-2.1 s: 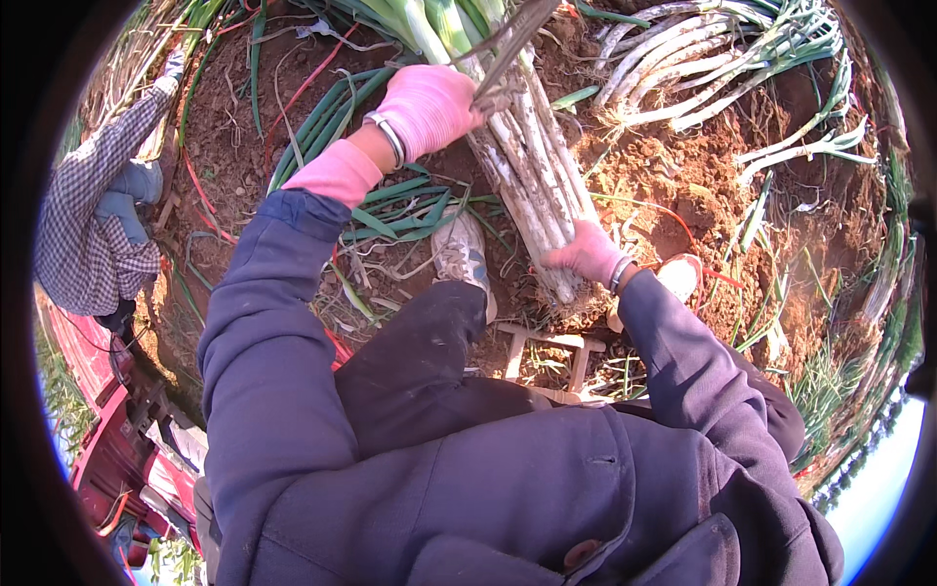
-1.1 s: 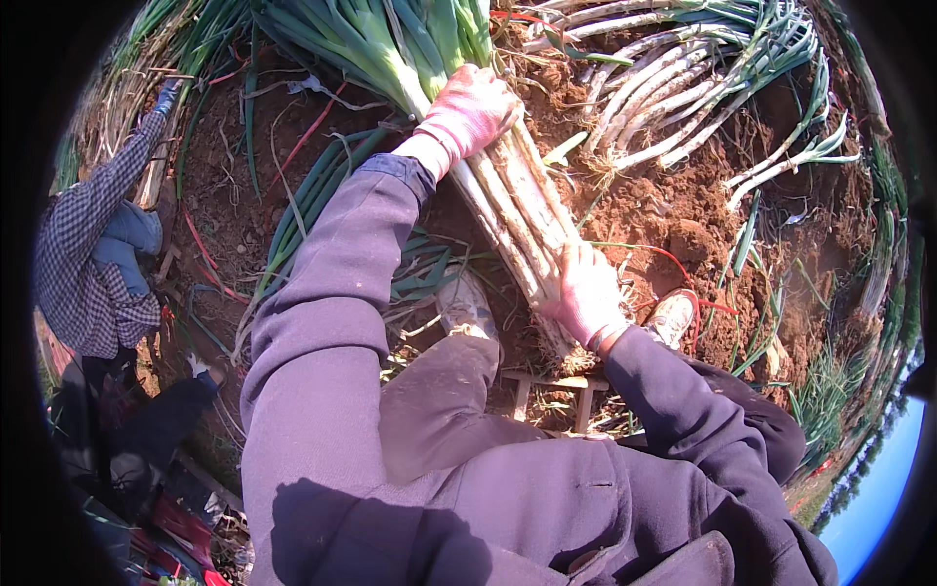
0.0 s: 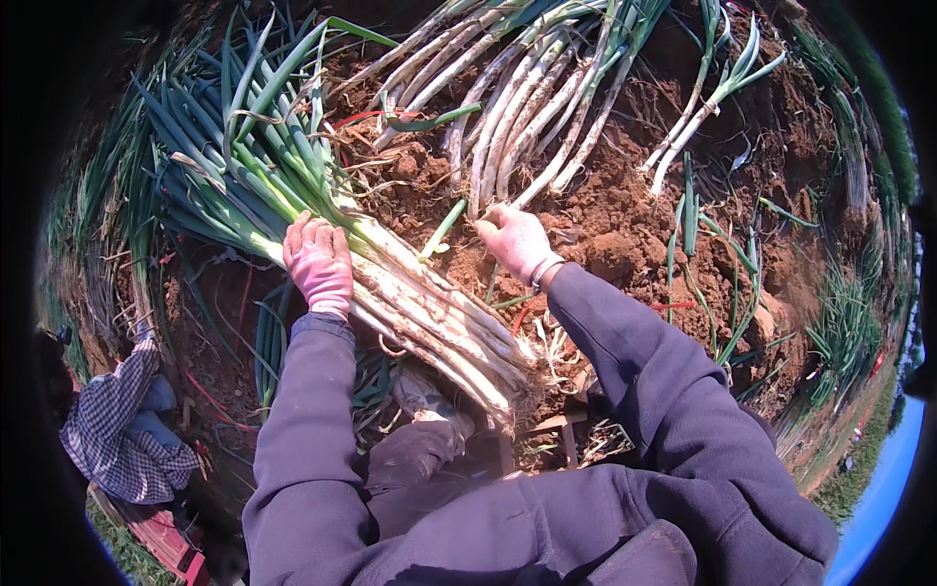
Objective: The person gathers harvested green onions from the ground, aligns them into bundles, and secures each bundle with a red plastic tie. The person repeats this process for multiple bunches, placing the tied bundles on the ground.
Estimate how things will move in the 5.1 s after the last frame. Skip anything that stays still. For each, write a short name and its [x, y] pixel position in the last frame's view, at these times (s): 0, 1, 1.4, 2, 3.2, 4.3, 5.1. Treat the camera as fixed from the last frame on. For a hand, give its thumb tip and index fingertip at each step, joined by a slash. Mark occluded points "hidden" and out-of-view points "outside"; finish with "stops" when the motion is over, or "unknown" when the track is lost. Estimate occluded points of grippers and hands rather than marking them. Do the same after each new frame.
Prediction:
handful of green onions: [534, 81] [539, 82] [557, 82] [644, 182] [756, 79] [519, 167] [548, 188]
left hand: [341, 230]/[333, 227] [341, 237]/[336, 238] [343, 234]/[338, 233] [536, 210]/[532, 223] [686, 266]/[745, 249] [567, 303]/[568, 304] [602, 296]/[590, 299]
right hand: [479, 232]/[489, 232] [469, 184]/[504, 187] [489, 192]/[512, 196] [627, 337]/[620, 315] [754, 315]/[758, 317] [572, 316]/[578, 320] [600, 332]/[598, 328]

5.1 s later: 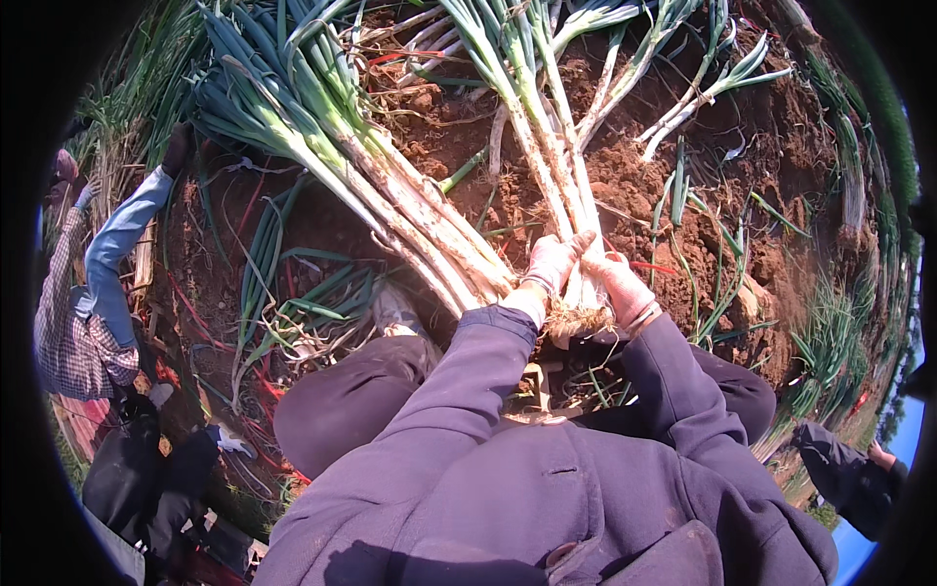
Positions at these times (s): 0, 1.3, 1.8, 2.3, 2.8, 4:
large bundle of green onions: [344, 154] [344, 154] [344, 154] [350, 150] [357, 146] [339, 131]
handful of green onions: [542, 125] [386, 140] [407, 150] [382, 134] hidden hidden
left hand: [586, 235]/[574, 242] [375, 152]/[395, 123] [395, 146]/[408, 136] [409, 174]/[412, 160] [406, 180]/[408, 169] [358, 152]/[374, 109]
right hand: [580, 257]/[579, 256] [490, 281]/[508, 261] [491, 286]/[506, 271] [482, 289]/[507, 288] [449, 292]/[498, 236] [435, 311]/[484, 243]

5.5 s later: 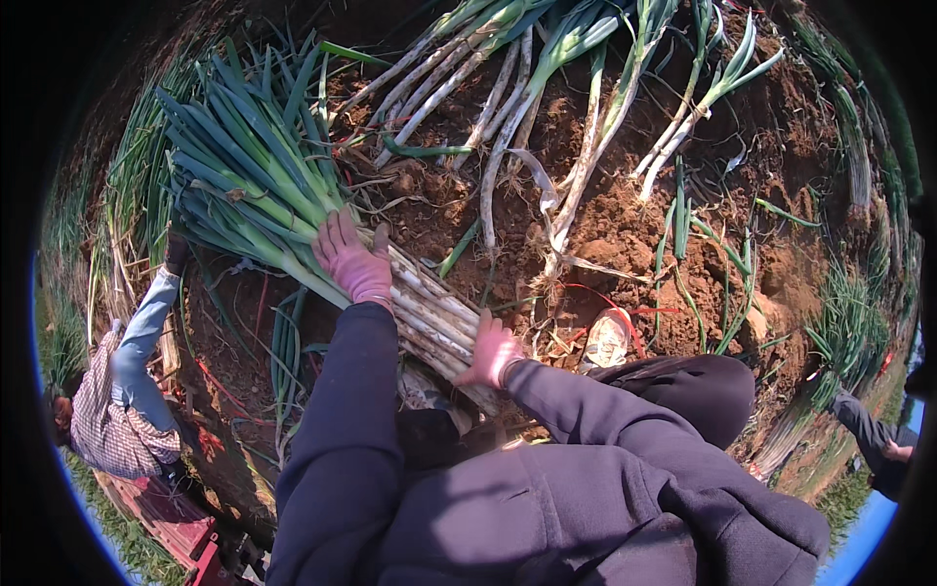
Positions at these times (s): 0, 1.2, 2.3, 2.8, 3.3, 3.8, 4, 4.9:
handful of green onions: [611, 110] [607, 85] [602, 97] [614, 97] [656, 78] [617, 91] [690, 90] [744, 162]
left hand: [381, 223]/[349, 203] [375, 237]/[364, 225] [370, 247]/[357, 236] [372, 242]/[358, 233] [372, 244]/[360, 233] [374, 242]/[363, 230] [375, 241]/[365, 231] [559, 206]/[553, 205]
right hand: [460, 375]/[492, 318] [569, 221]/[573, 226] [574, 173]/[584, 179] [564, 177]/[566, 184] [613, 160]/[633, 152] [589, 182]/[596, 186] [670, 170]/[662, 171] [676, 332]/[667, 302]

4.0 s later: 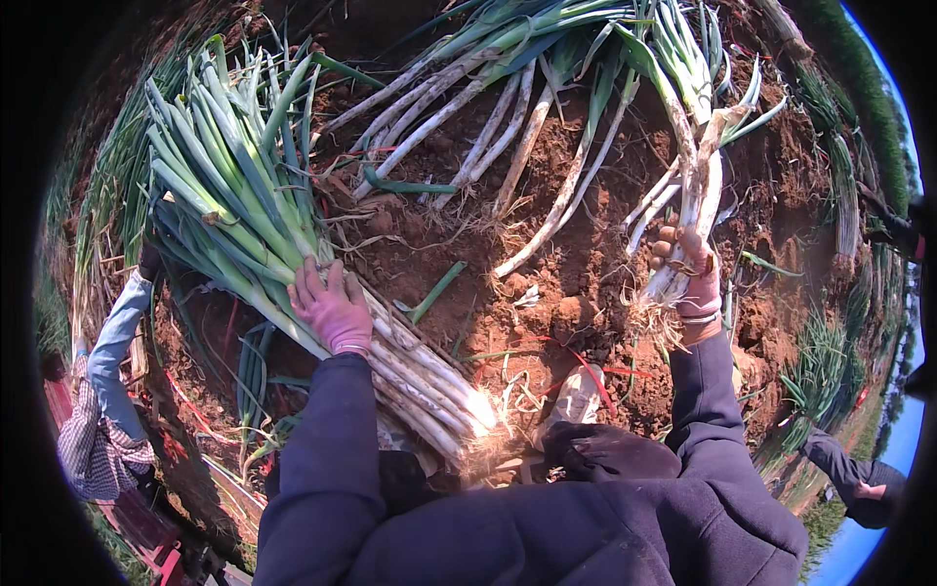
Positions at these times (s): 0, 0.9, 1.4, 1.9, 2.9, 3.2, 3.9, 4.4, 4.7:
handful of green onions: [700, 146] [751, 227] outside [465, 190] [463, 189] [486, 194] [475, 172] [467, 176] [462, 156]
left hand: [351, 272]/[342, 261] [547, 257]/[541, 254] [573, 212]/[584, 188] [524, 246]/[538, 254] [509, 268]/[521, 265] [519, 275]/[530, 268] [528, 246]/[537, 247] [541, 245]/[547, 250] [538, 224]/[538, 225]
right hand: [669, 231]/[660, 231] [657, 408]/[650, 376] [728, 269]/[735, 214] [523, 304]/[538, 288] [538, 206]/[543, 209] [781, 211]/[796, 211] [570, 286]/[579, 290] [530, 325]/[535, 321] [533, 324]/[536, 316]

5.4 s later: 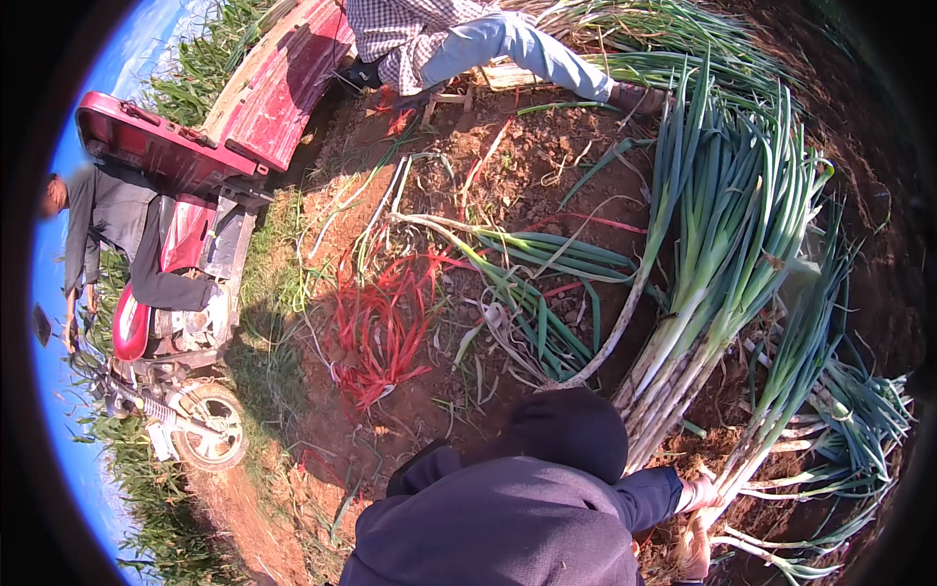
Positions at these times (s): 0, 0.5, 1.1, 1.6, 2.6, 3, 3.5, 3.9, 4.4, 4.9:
large bundle of green onions: [700, 330] [700, 330] [700, 330] [700, 330] [695, 352] [690, 345] [696, 343] [700, 338] stops
handful of green onions: [769, 418] [745, 496] [715, 346] [703, 354] [700, 351] hidden hidden hidden hidden hidden
dry onion leaf strip: hidden hidden [656, 499] [652, 508] [652, 508] [657, 507] [650, 515] [642, 529] hidden hidden
left hand: [741, 490]/[737, 499] [763, 457]/[765, 468] [757, 291]/[749, 291] [700, 305]/[688, 295] [679, 409]/[687, 411] [674, 398]/[686, 402] [675, 398]/[691, 404] [671, 395]/[686, 401] [661, 388]/[679, 397] [651, 384]/[671, 394]
right hand: [666, 532]/[674, 525] outside [607, 467]/[633, 470] [577, 471]/[599, 480] [620, 464]/[646, 463] [642, 553]/[648, 550] [630, 560]/[631, 562] [624, 510]/[633, 500] [679, 577]/[672, 580] [727, 534]/[719, 543]

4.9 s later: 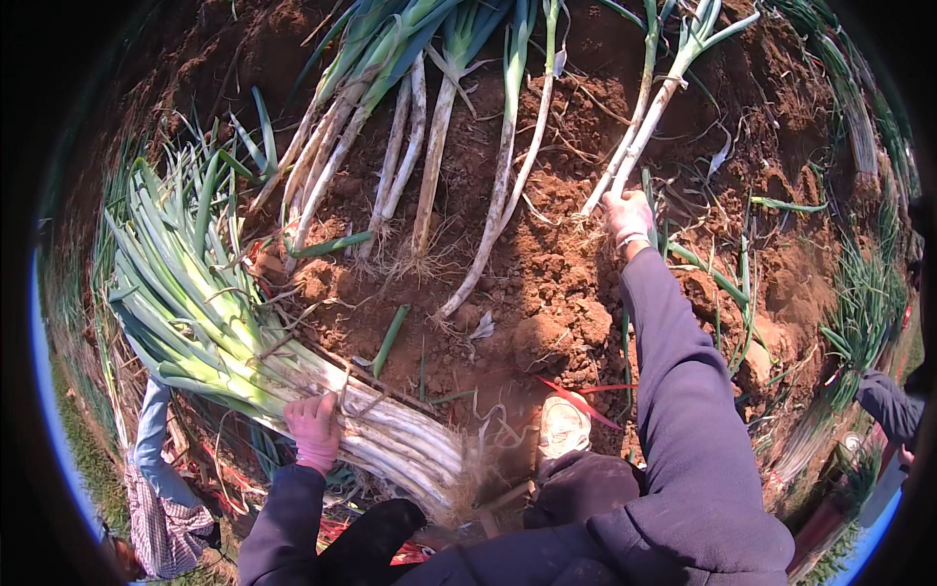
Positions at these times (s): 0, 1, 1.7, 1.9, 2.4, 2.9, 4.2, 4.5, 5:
handful of thin green onions: [659, 95] [591, 125] [551, 209] [517, 301] [548, 285] [514, 344] [538, 373] [526, 434] [377, 517]
left hand: [330, 414]/[334, 397] [334, 407]/[336, 389] [404, 367]/[403, 356] [516, 389]/[519, 376] [562, 384]/[565, 381] [513, 400]/[523, 405] [568, 423]/[566, 411] [551, 401]/[582, 396] [255, 526]/[278, 485]
right hand: [600, 196]/[618, 200] [516, 214]/[518, 218] [476, 328]/[477, 335] [502, 407]/[503, 403] [561, 400]/[577, 386] [566, 426]/[558, 420] [551, 467]/[545, 454] [553, 541]/[557, 519] outside/[540, 561]

